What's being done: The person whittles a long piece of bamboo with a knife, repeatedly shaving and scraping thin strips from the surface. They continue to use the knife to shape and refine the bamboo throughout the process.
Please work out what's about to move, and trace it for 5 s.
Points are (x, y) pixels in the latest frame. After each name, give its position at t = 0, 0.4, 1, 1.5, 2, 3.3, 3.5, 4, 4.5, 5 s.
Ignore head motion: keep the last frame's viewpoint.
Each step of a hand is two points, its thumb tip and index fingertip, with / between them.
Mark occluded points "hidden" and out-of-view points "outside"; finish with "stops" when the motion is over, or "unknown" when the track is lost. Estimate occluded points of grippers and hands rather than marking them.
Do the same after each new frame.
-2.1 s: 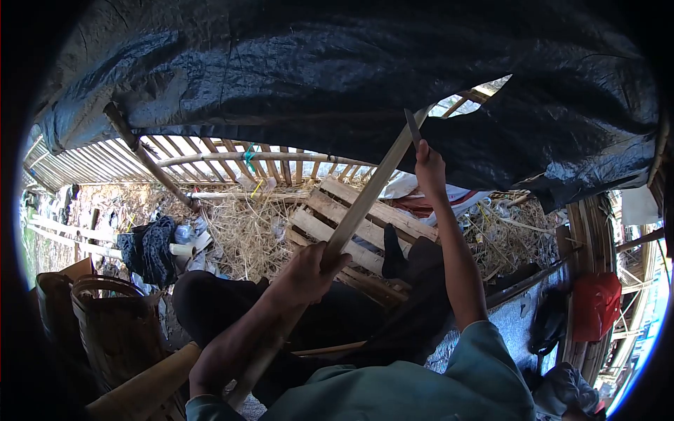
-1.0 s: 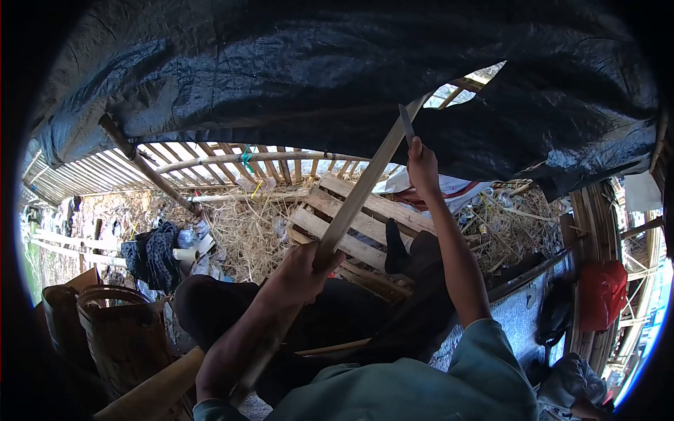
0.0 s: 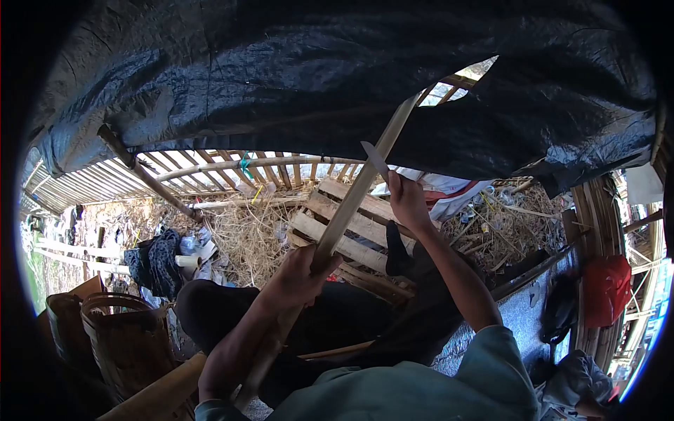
long bamboo strip: (332, 237) (330, 236) (330, 233) (327, 234) (328, 233) (313, 260) (310, 264) (299, 279) (309, 278) (312, 277)
knife with red handle: (381, 166) (387, 150) (351, 198) (344, 208) (341, 223) (363, 164) (363, 163) (369, 158) (341, 262) (322, 289)
left hand: (340, 259)/(324, 267) (340, 256)/(326, 268) (338, 255)/(325, 266) (337, 255)/(324, 264) (335, 253)/(323, 263) (297, 227)/(322, 245) (286, 231)/(301, 246) (287, 319)/(285, 329) (299, 295)/(303, 309) (298, 292)/(303, 312)
right hand: (391, 173)/(390, 181) (394, 158)/(391, 169) (366, 199)/(367, 201) (360, 208)/(360, 214) (352, 224)/(357, 224) (357, 178)/(369, 174) (357, 177)/(367, 175) (371, 168)/(371, 171) (351, 272)/(355, 271) (327, 293)/(336, 288)

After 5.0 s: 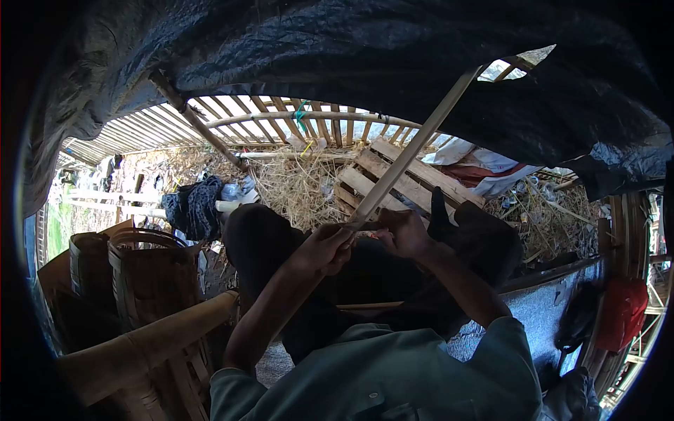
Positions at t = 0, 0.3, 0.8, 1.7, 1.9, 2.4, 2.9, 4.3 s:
long bamboo strip: (365, 209) (365, 211) (364, 212) (369, 187) (372, 186) (376, 190) (380, 188) (385, 177)
knife with red handle: (372, 226) (398, 184) (379, 211) (368, 204) (369, 207) (369, 201) (373, 196) (378, 183)
left hand: (349, 223)/(350, 245) (353, 221)/(353, 244) (346, 216)/(353, 239) (356, 202)/(353, 219) (358, 197)/(364, 215) (362, 204)/(359, 227) (367, 202)/(364, 216) (371, 187)/(374, 208)
right hand: (376, 231)/(385, 228) (407, 187)/(407, 213) (387, 211)/(393, 235) (374, 209)/(378, 205) (373, 210)/(378, 203) (373, 209)/(387, 205) (379, 205)/(390, 202) (377, 190)/(395, 191)

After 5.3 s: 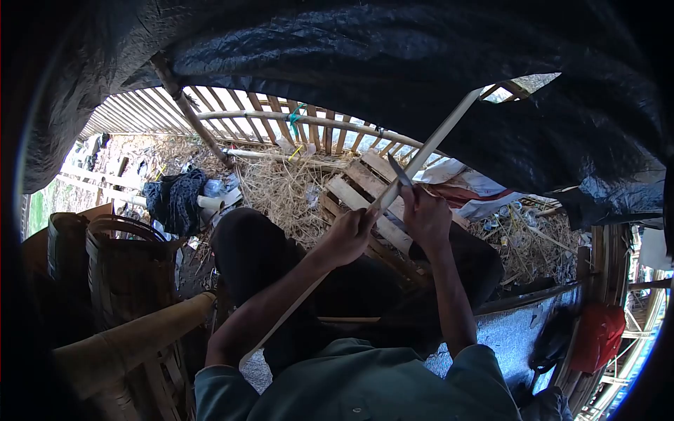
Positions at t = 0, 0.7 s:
knife with red handle: (403, 178) (369, 216)
left hand: (374, 210)/(366, 229) (365, 222)/(361, 228)
right hand: (405, 189)/(414, 197) (375, 221)/(387, 225)

